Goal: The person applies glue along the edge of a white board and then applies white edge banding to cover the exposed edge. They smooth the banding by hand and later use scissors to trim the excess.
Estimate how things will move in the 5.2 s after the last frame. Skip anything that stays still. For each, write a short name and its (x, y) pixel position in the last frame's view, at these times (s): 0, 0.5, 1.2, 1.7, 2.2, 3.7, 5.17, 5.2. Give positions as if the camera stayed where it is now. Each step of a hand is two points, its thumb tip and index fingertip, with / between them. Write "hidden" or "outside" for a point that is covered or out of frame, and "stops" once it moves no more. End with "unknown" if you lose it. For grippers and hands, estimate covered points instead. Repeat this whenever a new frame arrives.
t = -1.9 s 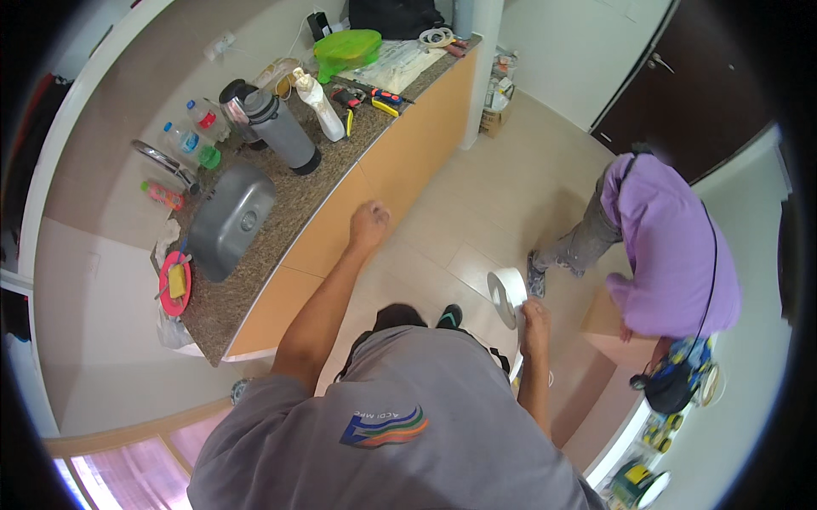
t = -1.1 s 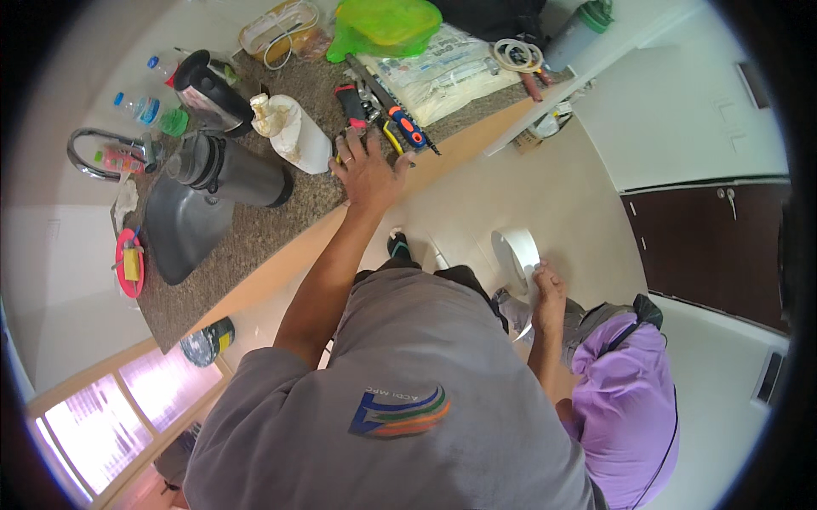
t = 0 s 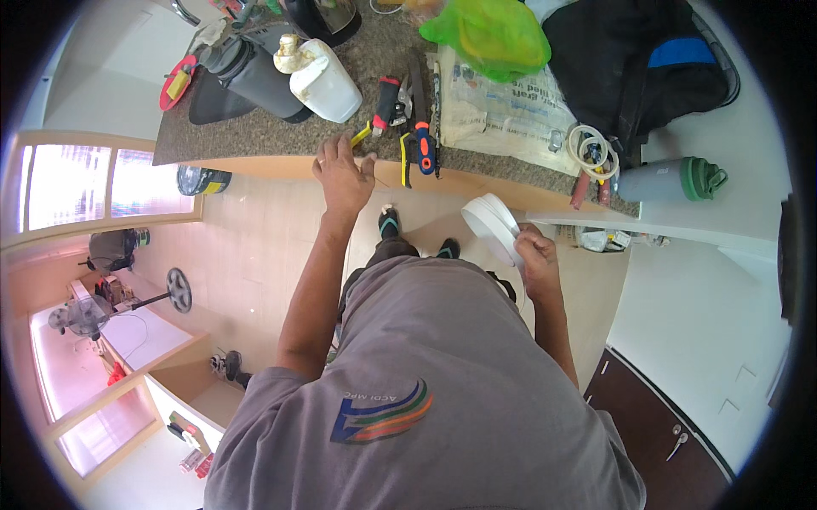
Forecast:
roll of white edge banding: (492, 228) (499, 231) (499, 234) (503, 235) (504, 230) (516, 190) (510, 216) (510, 215)
yellow-handled tin snips: (398, 120) (398, 120) (398, 120) (399, 110) (380, 124) (441, 225) (464, 269) (464, 268)
red and black hand tool: (386, 105) (390, 78) (393, 71) (403, 55) stops
left hand: (378, 156)/(349, 135) (385, 95)/(373, 76) (401, 80)/(391, 81) (407, 122)/(364, 90) (389, 161)/(354, 110) (383, 256)/(427, 225) (401, 301)/(438, 264) (402, 301)/(437, 264)
right hand: (517, 243)/(512, 248) (518, 250)/(513, 251) (520, 252)/(513, 255) (521, 257)/(514, 259) (524, 248)/(518, 254) (529, 204)/(523, 201) (520, 253)/(516, 245) (520, 253)/(516, 245)

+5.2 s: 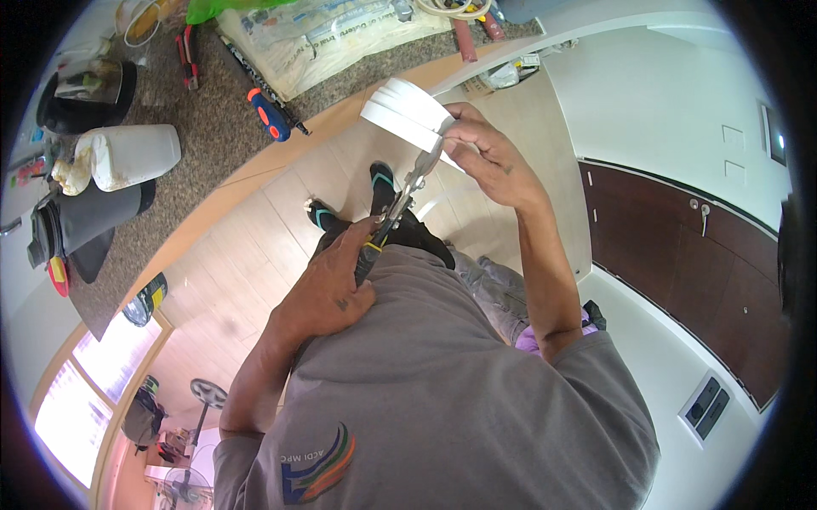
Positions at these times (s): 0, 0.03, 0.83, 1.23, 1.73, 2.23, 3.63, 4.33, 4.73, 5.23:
roll of white edge banding: (407, 116) (407, 114) (401, 116) (395, 111) (393, 122) (381, 130) outside outside outside outside
yellow-handled tin snips: (400, 207) (399, 206) (396, 203) (393, 199) (288, 179) (214, 155) (211, 128) stops
strip of white edge banding: hidden hidden hidden hidden (470, 191) (446, 161) (400, 49) (525, 116) (544, 132) (554, 81)
left hand: (364, 284)/(370, 219) (364, 284)/(370, 220) (363, 277)/(364, 224) (361, 272)/(364, 222) (309, 262)/(311, 191) (247, 186)/(190, 180) (221, 141)/(241, 131) (311, 70)/(326, 60) (479, 47)/(495, 34) (535, 20)/(533, 21)
right hand: (447, 147)/(437, 140) (447, 148)/(437, 141) (440, 149)/(428, 142) (436, 145)/(427, 141) (438, 143)/(427, 145) (431, 148)/(428, 152) outside outside (545, 6)/outside outside

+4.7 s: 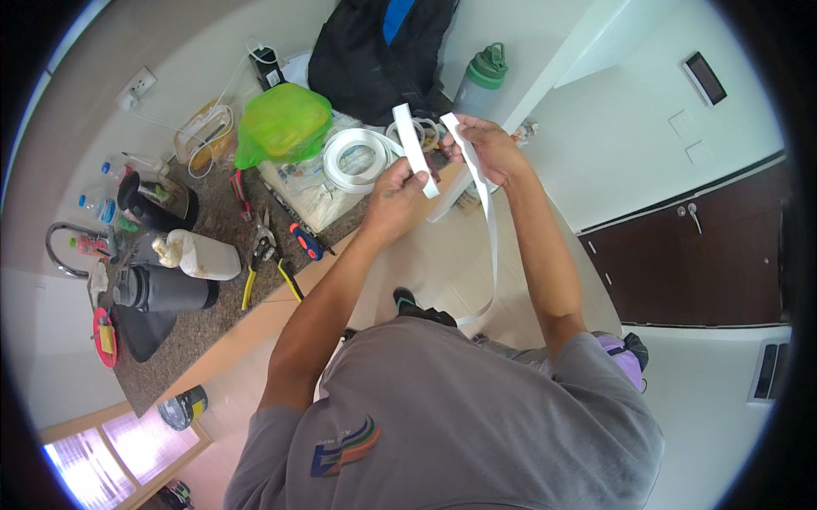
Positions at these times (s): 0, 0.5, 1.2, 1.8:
roll of white edge banding: (356, 161) (357, 157) (365, 143) (366, 150)
strip of white edge banding: (492, 217) (480, 178) (485, 187) (494, 172)
left hand: (425, 176)/(434, 163) (457, 141)/(458, 142) (405, 128)/(398, 111) (391, 126)/(389, 123)
right hand: (461, 127)/(446, 123) (459, 83)/(445, 77) (413, 74)/(426, 46) (412, 70)/(396, 59)

